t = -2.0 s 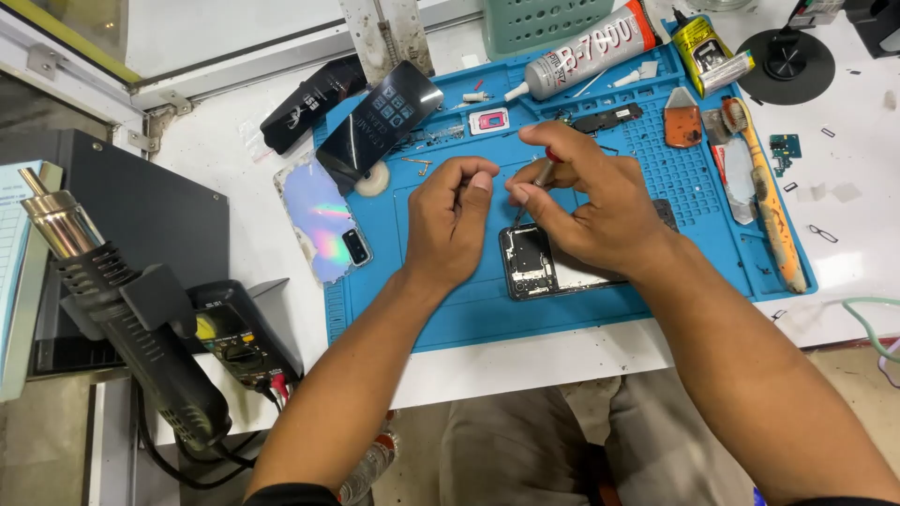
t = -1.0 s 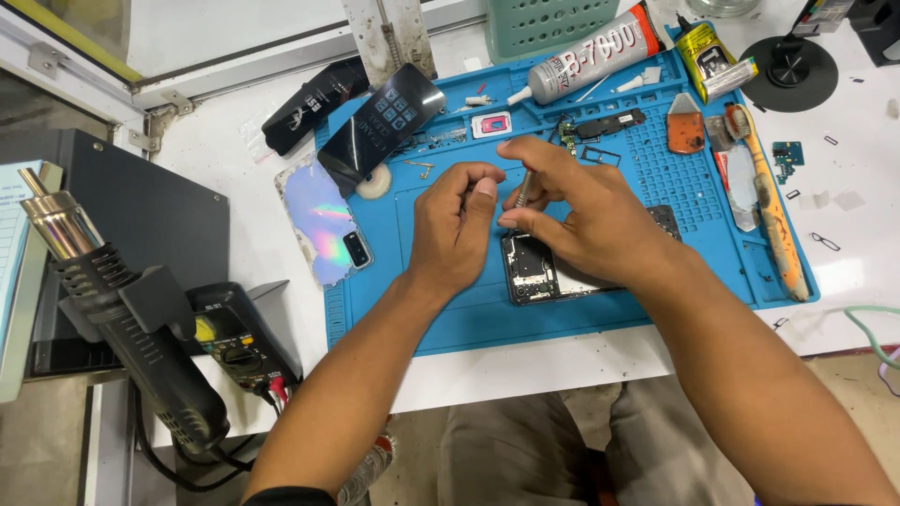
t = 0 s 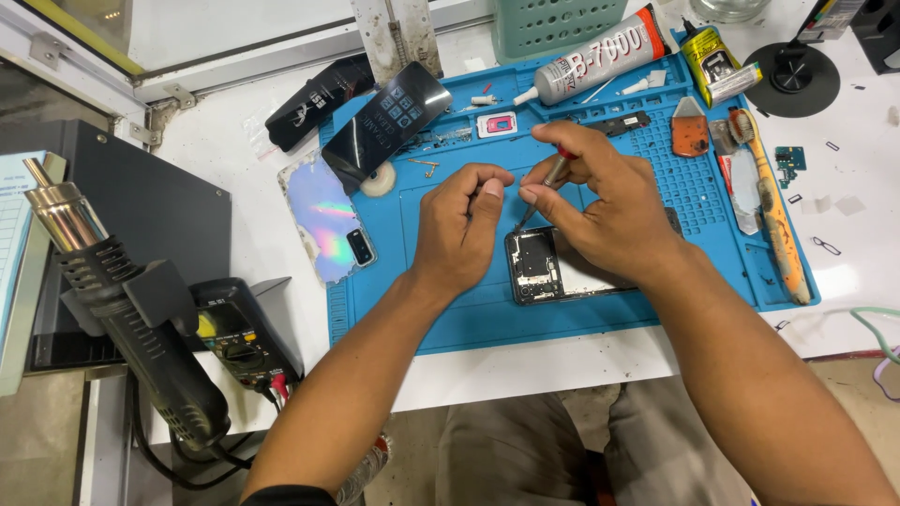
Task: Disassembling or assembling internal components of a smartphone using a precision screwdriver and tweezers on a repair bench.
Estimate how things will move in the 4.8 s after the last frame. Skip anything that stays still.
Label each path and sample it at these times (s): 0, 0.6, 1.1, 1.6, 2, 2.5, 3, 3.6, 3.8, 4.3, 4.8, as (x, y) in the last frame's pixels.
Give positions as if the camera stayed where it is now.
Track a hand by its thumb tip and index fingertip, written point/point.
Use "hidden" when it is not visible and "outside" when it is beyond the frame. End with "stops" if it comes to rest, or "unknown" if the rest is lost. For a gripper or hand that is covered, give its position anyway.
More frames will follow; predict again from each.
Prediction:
silver precision screwdriver with red cap: (543, 187) (532, 196) (537, 191) (527, 197) (531, 193) (539, 185) (576, 148) (568, 153) (573, 151) (597, 132) (589, 138)
left hand: (495, 183)/(513, 185) (487, 179)/(508, 181) (478, 175)/(505, 174) (476, 173)/(498, 169) (482, 173)/(501, 168) (496, 182)/(513, 186) (522, 210)/(530, 202) (511, 212)/(510, 218) (503, 200)/(503, 220) (518, 196)/(526, 188) (519, 198)/(527, 192)
right hand: (526, 191)/(536, 133) (529, 212)/(511, 151) (509, 225)/(516, 165) (527, 213)/(497, 158) (532, 212)/(508, 152) (531, 205)/(522, 136) (562, 166)/(587, 83) (554, 171)/(577, 86) (561, 163)/(589, 78) (582, 141)/(631, 59) (576, 151)/(615, 69)

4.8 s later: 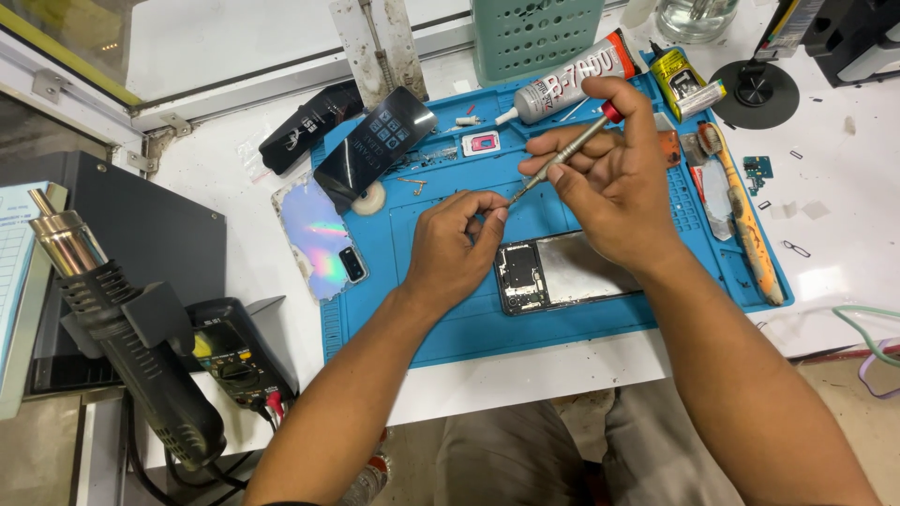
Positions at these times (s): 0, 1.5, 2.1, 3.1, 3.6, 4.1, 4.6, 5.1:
silver precision screwdriver with red cap: (562, 155) (515, 213) (519, 208) (510, 220) (510, 216) (512, 216) (500, 235) (517, 210)
left hand: (503, 212)/(510, 206) (469, 199)/(483, 188) (466, 195)/(484, 186) (468, 195)/(486, 186) (469, 196)/(486, 188) (471, 196)/(487, 189) (469, 196)/(485, 188) (479, 199)/(490, 189)
right hand: (551, 167)/(582, 91) (512, 233)/(491, 174) (506, 238)/(502, 184) (513, 233)/(481, 186) (514, 236)/(487, 178) (507, 235)/(480, 186) (486, 255)/(479, 229) (511, 232)/(492, 175)

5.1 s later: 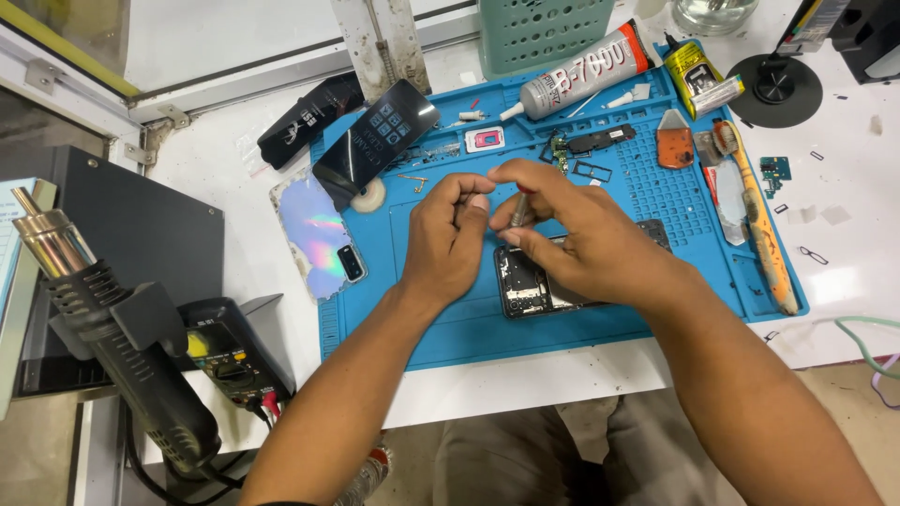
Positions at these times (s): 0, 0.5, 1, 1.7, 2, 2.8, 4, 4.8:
silver precision screwdriver with red cap: (519, 212) (558, 165) (556, 166) (569, 155) (571, 155) (564, 162) (518, 234) (509, 255)
left hand: (480, 199)/(492, 189) (510, 220)/(513, 213) (502, 216)/(513, 212) (498, 208)/(500, 212) (497, 209)/(506, 202) (500, 212)/(509, 206) (462, 194)/(485, 191) (462, 192)/(486, 189)
right hand: (512, 235)/(494, 176) (544, 181)/(564, 109) (541, 181)/(563, 105) (557, 161)/(594, 92) (558, 160)/(598, 93) (554, 172)/(584, 105) (519, 251)/(491, 193) (501, 281)/(482, 236)

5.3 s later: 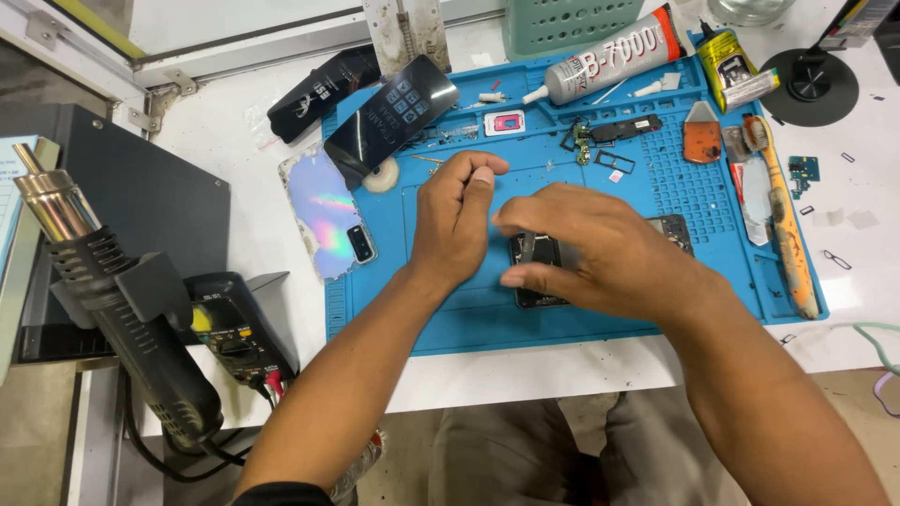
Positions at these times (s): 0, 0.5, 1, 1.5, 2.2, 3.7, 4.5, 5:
silver precision screwdriver with red cap: (527, 249) (529, 248) (528, 253) (526, 247) (526, 241) (602, 153) stops
left hand: (483, 171)/(507, 172) (478, 169)/(503, 170) (479, 167)/(504, 170) (479, 168)/(504, 170) (479, 168)/(504, 170) (542, 213)/(539, 217) (538, 208)/(538, 206) (532, 197)/(532, 210)
right hand: (508, 286)/(500, 233) (524, 269)/(503, 236) (535, 270)/(496, 236) (523, 272)/(499, 230) (512, 278)/(500, 226) (574, 153)/(618, 88) (568, 153)/(623, 90) (573, 150)/(627, 91)

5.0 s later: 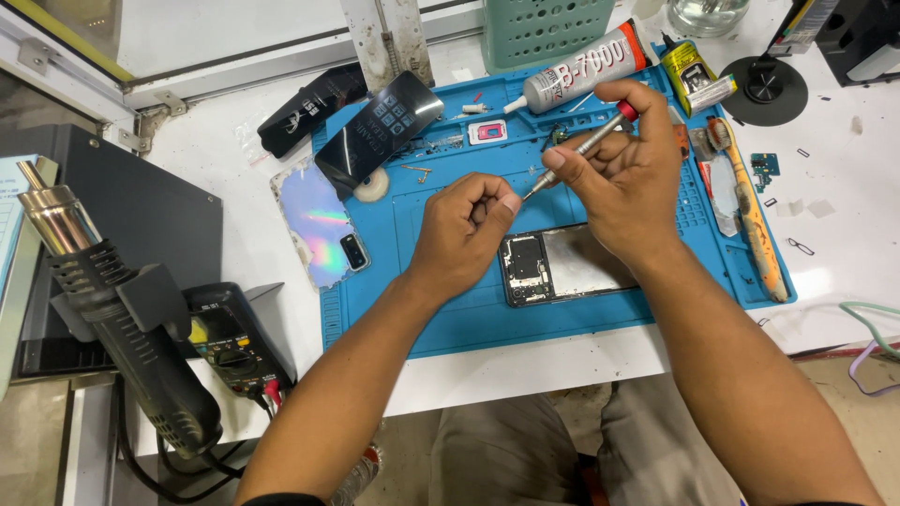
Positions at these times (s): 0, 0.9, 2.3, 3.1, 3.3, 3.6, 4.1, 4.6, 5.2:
left hand: (514, 198)/(515, 210) (501, 188)/(514, 213) (504, 186)/(513, 202) (494, 178)/(511, 201) stops
right hand: (549, 151)/(596, 95) (563, 144)/(625, 93) (563, 147)/(616, 96) (562, 146)/(616, 100) (562, 146)/(617, 97) (559, 151)/(614, 103) stops

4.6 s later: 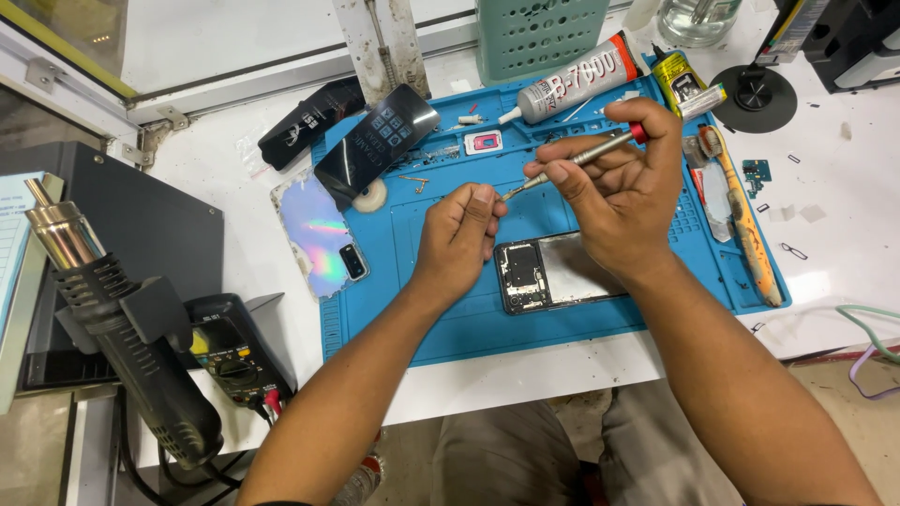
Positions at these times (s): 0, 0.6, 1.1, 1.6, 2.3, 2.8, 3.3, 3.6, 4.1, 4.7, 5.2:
silver precision screwdriver with red cap: (574, 162) (575, 162) (570, 172) (554, 207) (551, 208) (553, 208) (550, 215) (547, 225) (534, 252) (548, 228) (540, 229)
left hand: (487, 187)/(505, 216) (488, 187)/(505, 217) (461, 180)/(497, 187) (453, 179)/(484, 183) (457, 180)/(485, 185) (458, 180)/(486, 185) (458, 181)/(486, 185) (457, 179)/(486, 185) (456, 178)/(485, 184) (459, 180)/(487, 186) (463, 184)/(490, 189)
right hand: (553, 165)/(606, 118) (551, 166)/(605, 121) (547, 174)/(592, 122) (537, 223)/(532, 164) (535, 227)/(529, 167) (534, 228)/(529, 168) (532, 241)/(526, 188) (529, 254)/(524, 213) (516, 282)/(501, 237) (521, 260)/(531, 216) (537, 252)/(510, 205)

